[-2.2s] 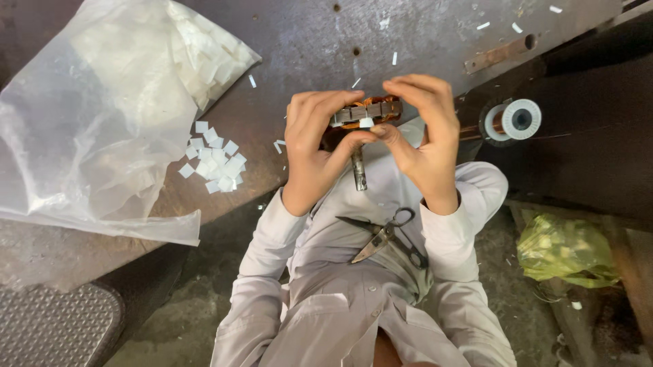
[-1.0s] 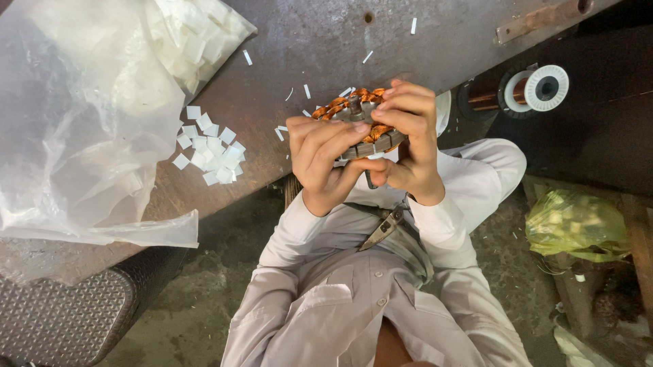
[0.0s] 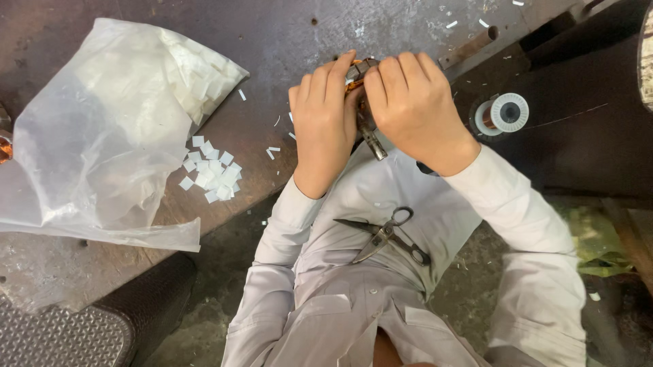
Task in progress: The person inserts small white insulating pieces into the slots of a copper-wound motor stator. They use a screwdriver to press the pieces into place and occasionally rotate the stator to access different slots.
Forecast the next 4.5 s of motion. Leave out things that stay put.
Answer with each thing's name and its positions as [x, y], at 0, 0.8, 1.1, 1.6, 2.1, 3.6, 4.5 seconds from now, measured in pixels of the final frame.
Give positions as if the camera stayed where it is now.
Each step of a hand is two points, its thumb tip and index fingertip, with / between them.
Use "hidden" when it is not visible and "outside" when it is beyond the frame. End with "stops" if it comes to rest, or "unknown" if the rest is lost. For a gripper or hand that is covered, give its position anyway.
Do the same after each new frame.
copper-wound motor stator with shaft: [359, 86] [361, 87] [360, 86] [359, 90] [360, 83] [351, 98] [360, 87]
small white insulating piece: [371, 95] [373, 81] [370, 83] [368, 84] hidden [365, 52] [372, 121]
left hand: [354, 86]/[348, 50] [355, 93]/[353, 57] [354, 93]/[348, 59] [357, 93]/[350, 61] [356, 89]/[354, 57] [352, 112]/[338, 79] [351, 96]/[345, 90]
right hand: [379, 86]/[381, 81] [388, 86]/[390, 72] [376, 88]/[378, 86] [376, 90]/[379, 85] [376, 84]/[388, 93] [377, 53]/[371, 55] [377, 122]/[379, 115]

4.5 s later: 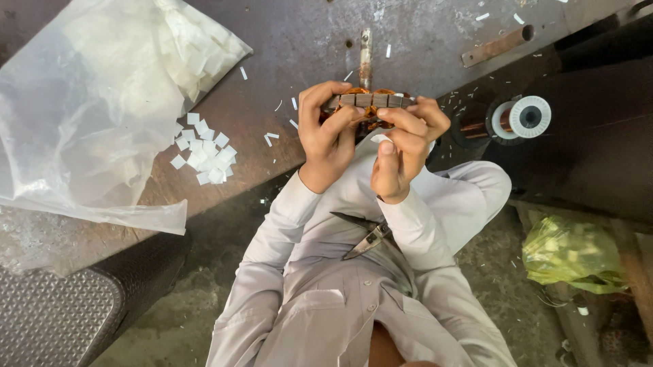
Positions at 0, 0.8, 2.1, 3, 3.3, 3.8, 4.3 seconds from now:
copper-wound motor stator with shaft: [369, 104] [367, 98] [371, 99] [380, 102] [384, 118] [413, 121] [430, 136]
small white insulating piece: [381, 139] [385, 103] [392, 106] [401, 96] [404, 111] [439, 84] hidden
left hand: [357, 110]/[355, 106] [363, 105]/[355, 101] [373, 111]/[375, 105] [386, 113]/[380, 79] [395, 129]/[383, 96] [431, 112]/[417, 83] [442, 126]/[429, 93]
right hand: [386, 140]/[388, 133] [401, 111]/[397, 106] [412, 118]/[400, 113] [407, 100]/[400, 103] [437, 128]/[414, 122] [469, 119]/[457, 114] [481, 123]/[476, 123]

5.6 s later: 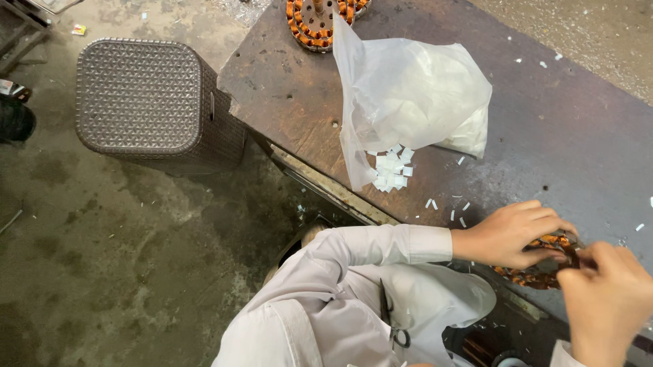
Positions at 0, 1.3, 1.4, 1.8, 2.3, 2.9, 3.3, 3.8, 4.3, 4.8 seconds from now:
copper-wound motor stator with shaft: [537, 260] [539, 259] [540, 256] [523, 224] [532, 201] [527, 195] [528, 193] [552, 185] [535, 175] [525, 176]
small white insulating piece: hidden hidden hidden hidden [529, 208] [519, 219] [518, 222] [566, 179] [568, 168] hidden
left hand: [559, 259]/[573, 233] [556, 260]/[572, 233] [558, 259]/[573, 233] [535, 225]/[550, 200] [524, 213]/[543, 186] [513, 234]/[527, 200] [509, 233]/[530, 210] [552, 188]/[580, 183] [540, 164]/[557, 147] [523, 166]/[557, 154]
right hand: [581, 273]/[585, 264] [581, 274]/[583, 264] [575, 279]/[581, 272] [562, 240]/[568, 232] [501, 209]/[554, 191] [504, 232]/[536, 203] [489, 225]/[541, 203] [531, 187]/[577, 179] [568, 181]/[579, 174] [542, 173]/[563, 169]

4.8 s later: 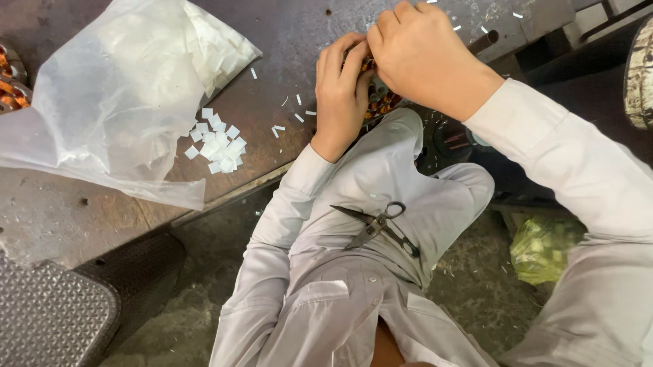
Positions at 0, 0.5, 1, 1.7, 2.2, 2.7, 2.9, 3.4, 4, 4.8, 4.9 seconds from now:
copper-wound motor stator with shaft: [371, 80] [373, 89] [372, 96] [373, 100] [369, 105] [372, 106] [369, 100] [366, 94] [394, 91] [398, 96] [401, 94]
small white insulating piece: hidden hidden hidden hidden hidden [461, 48] [451, 44] [435, 64] [449, 90] [401, 115] [401, 113]
left hand: [365, 72]/[368, 42] [368, 77]/[360, 61] [370, 83]/[366, 60] [370, 90]/[368, 71] [369, 94]/[370, 77] [369, 95]/[349, 66] [367, 92]/[349, 73] [361, 90]/[343, 70] [389, 101]/[390, 68] [398, 105]/[401, 93] [397, 104]/[399, 94]
right hand: [386, 61]/[393, 44] [404, 60]/[409, 51] [386, 73]/[387, 64] [388, 75]/[399, 67] [388, 87]/[398, 82] [467, 52]/[471, 63] [444, 50]/[453, 53] [431, 65]/[431, 59] [442, 91]/[451, 83] [400, 120]/[413, 96] [400, 120]/[416, 96]

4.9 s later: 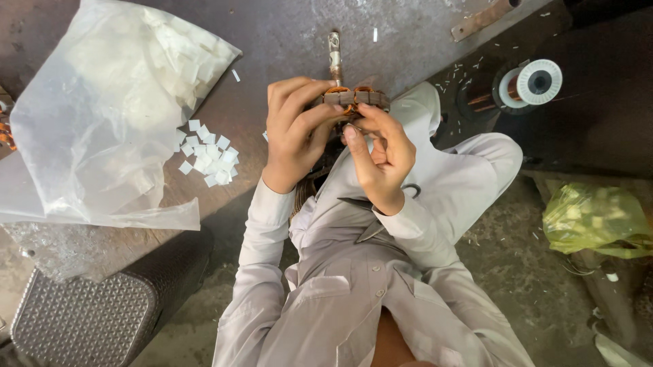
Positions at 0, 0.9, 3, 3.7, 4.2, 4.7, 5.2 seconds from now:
copper-wound motor stator with shaft: [345, 104] [343, 104] [293, 81] [295, 94] [325, 103] [316, 85] [310, 75]
small white insulating piece: [348, 124] [338, 129] hidden hidden hidden [430, 159] [402, 204]
left hand: [342, 114]/[336, 108] [334, 122]/[340, 109] [263, 80]/[281, 48] [271, 97]/[289, 67] [303, 115]/[309, 103] [305, 76]/[286, 53] [280, 79]/[238, 50]

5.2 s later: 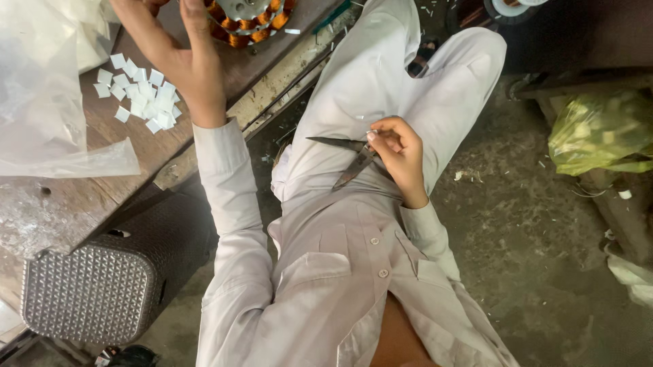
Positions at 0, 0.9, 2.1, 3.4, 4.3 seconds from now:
copper-wound motor stator with shaft: [243, 6] outside hidden hidden hidden
small white insulating piece: [370, 134] [432, 129] hidden [410, 150] hidden
black-handled metal scissors: [367, 152] [416, 131] [373, 179] [387, 187] [375, 172]
left hand: [190, 1]/outside [410, 171]/[424, 147] [383, 201]/[392, 192] [410, 166]/[431, 147] [358, 180]/[360, 176]
right hand: [368, 134]/[371, 127] [434, 128]/[437, 123] [403, 129]/[401, 131] [416, 148]/[425, 134] [402, 145]/[404, 133]

